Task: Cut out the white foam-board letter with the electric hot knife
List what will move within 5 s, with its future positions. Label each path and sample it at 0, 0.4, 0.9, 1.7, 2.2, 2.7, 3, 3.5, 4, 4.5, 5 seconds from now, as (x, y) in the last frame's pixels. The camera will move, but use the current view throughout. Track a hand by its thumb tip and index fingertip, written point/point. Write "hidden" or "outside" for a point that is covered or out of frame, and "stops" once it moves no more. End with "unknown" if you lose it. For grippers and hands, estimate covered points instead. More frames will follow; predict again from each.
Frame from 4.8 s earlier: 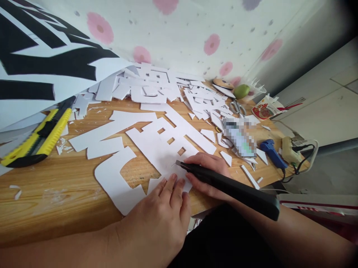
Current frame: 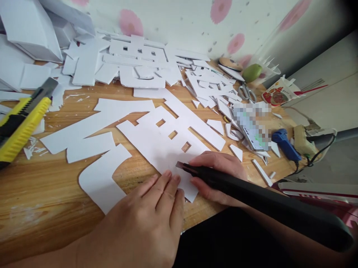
black utility knife: (252, 195) (259, 208) (274, 216) (262, 191) (263, 198) (302, 219) (307, 221) outside (241, 161) (239, 170) (245, 149)
left hand: (174, 222)/(183, 193) (176, 225)/(183, 190) (178, 224)/(183, 192) (176, 216)/(185, 187) (175, 214)/(185, 187) (183, 219)/(184, 183) (185, 219)/(183, 185) (181, 213)/(182, 186) (167, 186)/(178, 174) (166, 185)/(174, 166) (168, 187)/(171, 172)
right hand: (191, 181)/(190, 171) (193, 185)/(187, 175) (208, 195)/(203, 188) (198, 176)/(195, 165) (196, 179)/(192, 168) (213, 191)/(207, 183) (216, 191)/(210, 185) (231, 200)/(226, 194) (222, 139)/(211, 129) (221, 142)/(210, 135) (223, 161)/(217, 158)

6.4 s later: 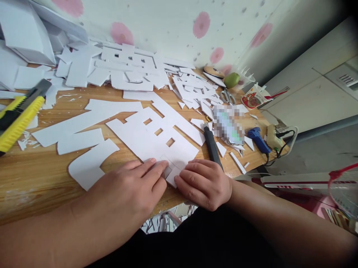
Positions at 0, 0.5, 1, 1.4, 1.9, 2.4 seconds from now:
small white foam offcut: (174, 177) (200, 150) (222, 137) stops
left hand: (154, 190)/(163, 179) (159, 190)/(167, 176) (160, 175)/(160, 176) (154, 181)/(160, 171) stops
right hand: (180, 186)/(177, 184) (209, 151)/(199, 149) (187, 164)/(182, 155) (172, 166)/(172, 163) (173, 169)/(178, 168) (176, 164)/(171, 160)

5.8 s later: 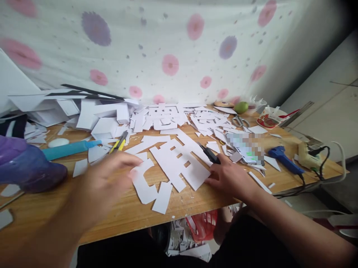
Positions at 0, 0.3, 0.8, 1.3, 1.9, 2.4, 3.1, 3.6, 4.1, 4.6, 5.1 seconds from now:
black utility knife: (213, 156) (229, 151) (248, 156) (224, 153) (201, 146) (200, 152) (199, 161) (198, 162) (198, 162) (201, 163) (205, 163)
right hand: (206, 178)/(210, 177) (217, 167)/(213, 158) (237, 157)/(239, 144) (220, 160)/(221, 150) (195, 151)/(193, 145) unknown

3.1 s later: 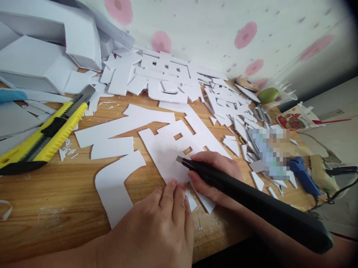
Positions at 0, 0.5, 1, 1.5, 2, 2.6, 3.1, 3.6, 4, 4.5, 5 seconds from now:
black utility knife: (246, 197) (244, 200) (247, 202) (258, 209) (269, 213) (281, 187) (242, 198) (239, 200) (240, 203) (251, 212) (267, 219)
left hand: (183, 214)/(189, 199) (182, 217)/(189, 201) (186, 219)/(191, 200) (190, 226)/(191, 200) (187, 224)/(190, 200) (189, 229)/(189, 202) (188, 231)/(189, 212) (187, 229)/(190, 207) (188, 230)/(188, 206) (190, 234)/(190, 204) (185, 237)/(192, 204)
right hand: (189, 175)/(191, 164) (187, 176)/(189, 166) (191, 176)/(191, 170) (197, 179)/(198, 176) (202, 183)/(201, 180) (208, 175)/(209, 166) (188, 176)/(188, 166) (186, 175)/(183, 166) (187, 177)/(184, 170) (193, 183)/(191, 179) (198, 191)/(195, 188)

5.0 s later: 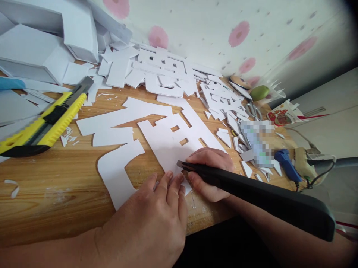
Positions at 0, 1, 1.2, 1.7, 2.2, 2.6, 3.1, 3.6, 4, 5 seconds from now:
black utility knife: (249, 191) (236, 147) (232, 133) (229, 137) (231, 138) (232, 139) (228, 136) (228, 135) (228, 133) (238, 135)
left hand: (180, 214)/(187, 187) (180, 216)/(184, 190) (179, 212)/(184, 189) (181, 209)/(186, 188) (182, 212)/(185, 189) (183, 212)/(186, 188) (179, 213)/(184, 189) (178, 211)/(183, 188) (179, 210)/(184, 188) (176, 208)/(183, 188)
right hand: (192, 173)/(189, 170) (206, 152)/(196, 142) (197, 139)/(198, 148) (188, 148)/(193, 154) (188, 150)/(194, 155) (185, 153)/(193, 157) (186, 149)/(193, 155) (189, 147)/(196, 154) (190, 145)/(198, 153) (205, 137)/(210, 146)

